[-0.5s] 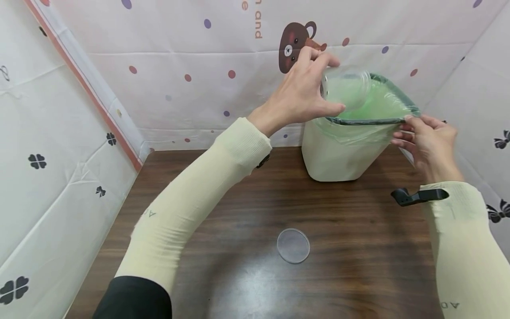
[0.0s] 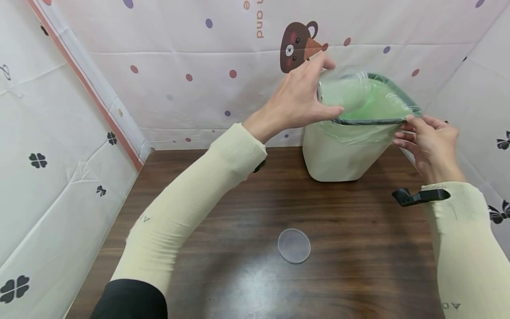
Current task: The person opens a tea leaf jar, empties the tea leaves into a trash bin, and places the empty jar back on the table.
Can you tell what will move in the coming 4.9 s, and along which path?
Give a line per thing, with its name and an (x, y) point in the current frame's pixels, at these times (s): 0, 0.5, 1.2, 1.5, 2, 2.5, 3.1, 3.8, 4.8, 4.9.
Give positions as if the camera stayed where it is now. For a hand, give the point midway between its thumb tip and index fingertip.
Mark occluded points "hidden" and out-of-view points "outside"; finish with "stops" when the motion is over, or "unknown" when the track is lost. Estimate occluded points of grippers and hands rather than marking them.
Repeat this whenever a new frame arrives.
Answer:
clear plastic jar: (343, 91) (335, 97) (324, 103) (324, 108) (313, 114) (305, 122) (291, 135) (282, 151) (273, 170) (272, 172)
left hand: (341, 86) (334, 92) (323, 103) (323, 110) (313, 116) (305, 122) (294, 133) (284, 145) (273, 168) (272, 170)
right hand: (417, 111) (417, 112) (416, 110) (411, 112) (409, 114) (408, 120) (405, 125) (407, 130) (397, 135) (395, 135)

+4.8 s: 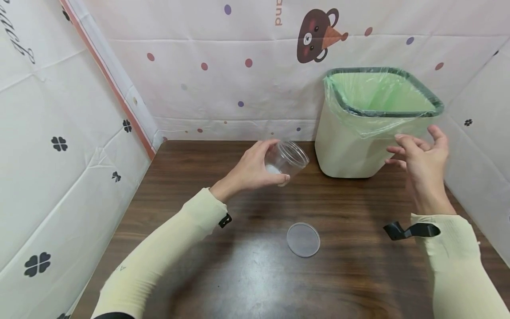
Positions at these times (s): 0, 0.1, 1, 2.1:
clear plastic jar: (286, 160) (284, 162) (279, 177) (271, 188)
left hand: (286, 159) (285, 161) (278, 173) (269, 187)
right hand: (419, 128) (418, 129) (410, 134) (389, 143)

